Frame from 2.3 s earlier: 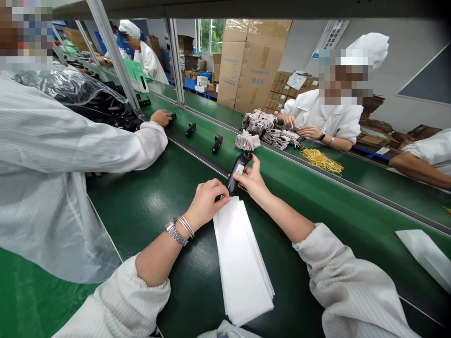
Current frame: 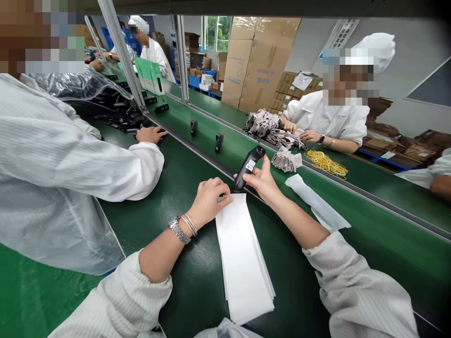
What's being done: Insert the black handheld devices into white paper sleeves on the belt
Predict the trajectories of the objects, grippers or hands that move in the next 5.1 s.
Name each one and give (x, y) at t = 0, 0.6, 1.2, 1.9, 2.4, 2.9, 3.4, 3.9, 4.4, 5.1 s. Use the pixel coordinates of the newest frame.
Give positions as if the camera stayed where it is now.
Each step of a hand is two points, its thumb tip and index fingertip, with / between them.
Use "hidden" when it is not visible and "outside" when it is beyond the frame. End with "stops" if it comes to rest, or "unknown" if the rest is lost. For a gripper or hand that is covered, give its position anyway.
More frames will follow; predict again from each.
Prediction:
black handheld device: (218, 143) (218, 143) (234, 150) (258, 167) (237, 184) hidden hidden hidden hidden hidden
black handheld device: (193, 128) (193, 128) (193, 128) (193, 128) (193, 128) (193, 128) (233, 146) (258, 166) hidden hidden
white paper sleeve: (243, 255) (239, 221) (373, 234) stops
white paper sleeve: hidden hidden (244, 259) (244, 259) (233, 245) (270, 173) (426, 255) stops
white paper sleeve: hidden hidden hidden hidden hidden (244, 261) (241, 257) (246, 257) (243, 247) (373, 231)
left hand: (231, 197)/(228, 199) (225, 184)/(224, 189) (228, 201)/(222, 201) (233, 197)/(231, 202) (235, 195)/(232, 198) (228, 201)/(219, 201) (229, 197)/(227, 202) (235, 199)/(231, 200) (228, 182)/(225, 185) (229, 182)/(226, 187)
right hand: (243, 176)/(258, 153) (236, 179)/(233, 183) (231, 160)/(231, 156) (254, 172)/(267, 153) (239, 185)/(233, 178) (262, 145)/(260, 151) (234, 155)/(233, 153) (248, 178)/(261, 151) (233, 200)/(226, 201) (247, 182)/(240, 177)

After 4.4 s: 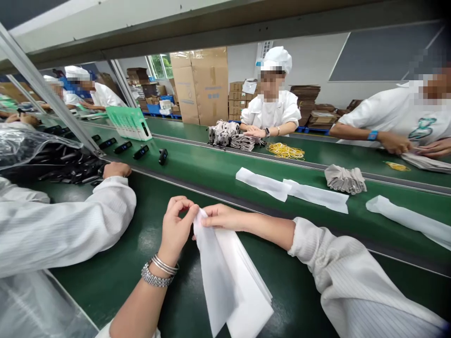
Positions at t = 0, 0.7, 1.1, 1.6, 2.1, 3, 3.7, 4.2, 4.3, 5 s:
black handheld device: (163, 156) (163, 156) (163, 156) (163, 156) (163, 156) (163, 156) (205, 171) (212, 177) (212, 184) hidden
white paper sleeve: (215, 270) (308, 212) stops
white paper sleeve: hidden (235, 276) (235, 276) (235, 276) (235, 276) (235, 276) (220, 281) (217, 273) (218, 273) (213, 241)
left hand: (195, 206)/(194, 210) (198, 206)/(197, 210) (200, 208)/(199, 212) (203, 208)/(200, 210) (203, 209)/(202, 213) (197, 211)/(192, 220) (201, 219)/(203, 229) (208, 217)/(204, 222) (210, 218)/(205, 222) (194, 205)/(196, 211)
right hand: (200, 225)/(198, 226) (219, 197)/(211, 194) (225, 199)/(218, 198) (224, 195)/(218, 194) (221, 196)/(216, 196) (222, 199)/(218, 199) (211, 180)/(214, 173) (211, 180)/(220, 161) (213, 188)/(223, 164) (204, 200)/(204, 206)

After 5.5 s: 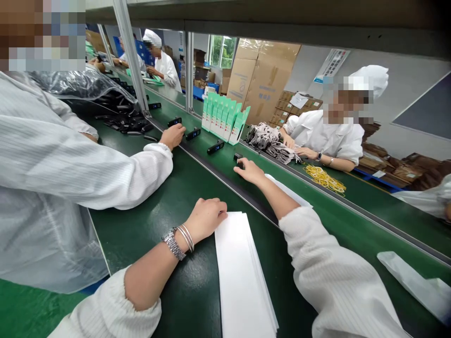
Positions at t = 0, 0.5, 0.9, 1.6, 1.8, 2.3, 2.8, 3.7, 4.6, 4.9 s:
black handheld device: (239, 161) (248, 182) hidden hidden hidden hidden hidden hidden hidden hidden
black handheld device: (216, 147) (216, 147) (216, 147) (234, 163) (240, 166) (247, 164) (244, 177) (257, 180) hidden hidden
white paper sleeve: (242, 275) (242, 272) (230, 268) (435, 274) stops
white paper sleeve: hidden hidden hidden (242, 273) (241, 270) (240, 267) (241, 270) (242, 274) (224, 259) (275, 200)
left hand: (224, 213)/(221, 220) (234, 210)/(229, 213) (232, 199)/(232, 204) (226, 209)/(225, 217) (229, 207)/(227, 216) (231, 209)/(230, 214) (234, 213)/(229, 215) (234, 214)/(231, 215) (228, 195)/(227, 198) (226, 204)/(218, 205)
right hand: (236, 170)/(239, 164) (246, 184)/(256, 165) (232, 208)/(224, 210) (231, 167)/(232, 159) (240, 164)/(242, 164) (243, 168)/(249, 160) (249, 177)/(257, 156) (253, 171)/(252, 168) (229, 199)/(222, 201) (259, 172)/(258, 180)

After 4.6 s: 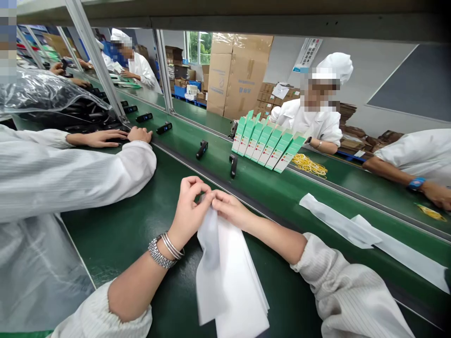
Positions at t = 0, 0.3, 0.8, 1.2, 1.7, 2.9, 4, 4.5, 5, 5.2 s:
black handheld device: (233, 165) (233, 165) (245, 167) (234, 173) (234, 178) hidden hidden hidden hidden hidden
black handheld device: (202, 149) (202, 149) (202, 149) (202, 149) (202, 149) (243, 166) hidden hidden hidden hidden
white paper sleeve: (210, 258) (257, 194) (444, 257) stops
white paper sleeve: hidden (234, 273) (235, 270) (236, 269) (236, 270) (418, 270) stops
white paper sleeve: hidden hidden hidden hidden hidden (237, 273) (262, 186) (346, 231) stops
left hand: (212, 195)/(212, 198) (213, 203)/(205, 205) (216, 206)/(215, 215) (218, 206)/(214, 210) (222, 207)/(218, 210) (215, 207)/(214, 216) (213, 199)/(215, 204) (223, 209)/(224, 214) (225, 211)/(227, 216) (224, 211)/(227, 216)
right hand: (213, 199)/(208, 201) (241, 167)/(241, 175) (246, 175)/(245, 175) (230, 179)/(241, 153) (228, 182)/(240, 157) (241, 173)/(241, 168) (249, 159)/(249, 166) (237, 199)/(234, 202) stops

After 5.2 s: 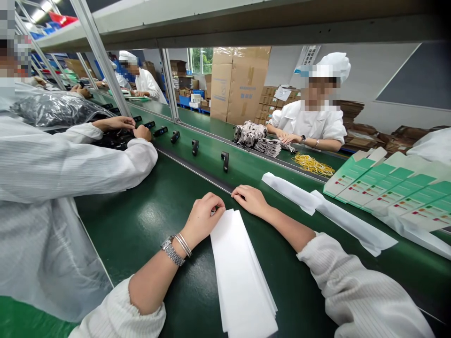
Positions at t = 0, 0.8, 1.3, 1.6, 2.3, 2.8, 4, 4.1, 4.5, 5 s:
black handheld device: (225, 161) (225, 161) (225, 161) (225, 161) (225, 161) (225, 161) (243, 175) (241, 177) (242, 178) (223, 188)
white paper sleeve: (241, 272) (241, 272) (241, 272) (241, 272) (241, 272) (241, 272) (241, 272) (241, 272) (230, 268) (223, 247)
left hand: (221, 207)/(224, 212) (221, 210)/(224, 215) (221, 211)/(224, 214) (221, 212)/(223, 215) (220, 213)/(222, 215) (218, 212)/(220, 214) (216, 212)/(209, 210) (216, 210)/(209, 210) (212, 203)/(213, 209) (220, 202)/(218, 205)
right hand: (236, 196)/(233, 198) (236, 196)/(233, 199) (235, 196)/(232, 199) (235, 195)/(231, 198) (233, 196)/(230, 198) (232, 194)/(229, 197) (240, 168)/(249, 159) (238, 171)/(246, 161) (240, 170)/(250, 161) (225, 185)/(222, 181)

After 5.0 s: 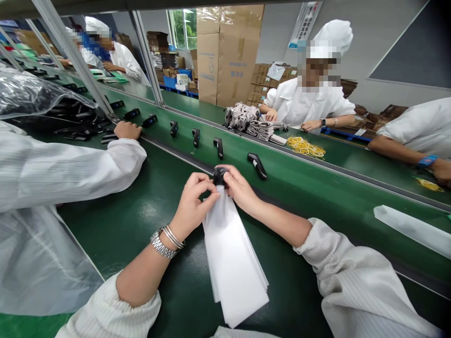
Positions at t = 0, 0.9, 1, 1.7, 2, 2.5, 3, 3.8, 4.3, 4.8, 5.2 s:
black handheld device: (257, 165) (253, 154) (253, 153) (235, 173) (220, 180) hidden hidden hidden hidden hidden hidden
black handheld device: (218, 147) (218, 147) (218, 147) (218, 147) (218, 147) (218, 147) (268, 165) (217, 183) (234, 172) hidden hidden
black handheld device: (196, 137) (196, 137) (196, 137) (196, 137) (196, 137) (196, 137) (196, 137) (196, 137) (196, 137) (196, 137) (277, 166)
white paper sleeve: (224, 239) (421, 217) stops
white paper sleeve: hidden (233, 258) (233, 258) (210, 250) (206, 250) (244, 233) (344, 177) stops
white paper sleeve: hidden hidden hidden hidden hidden hidden (233, 258) (225, 250) (234, 256) (248, 195) (314, 172)
left hand: (217, 193)/(216, 195) (213, 195)/(213, 202) (214, 197)/(215, 200) (219, 194)/(217, 197) (219, 194)/(217, 198) (208, 187)/(207, 193) (210, 201)/(205, 210) (217, 193)/(215, 196) (219, 198)/(218, 201) (209, 189)/(205, 193) (209, 200)/(206, 206)

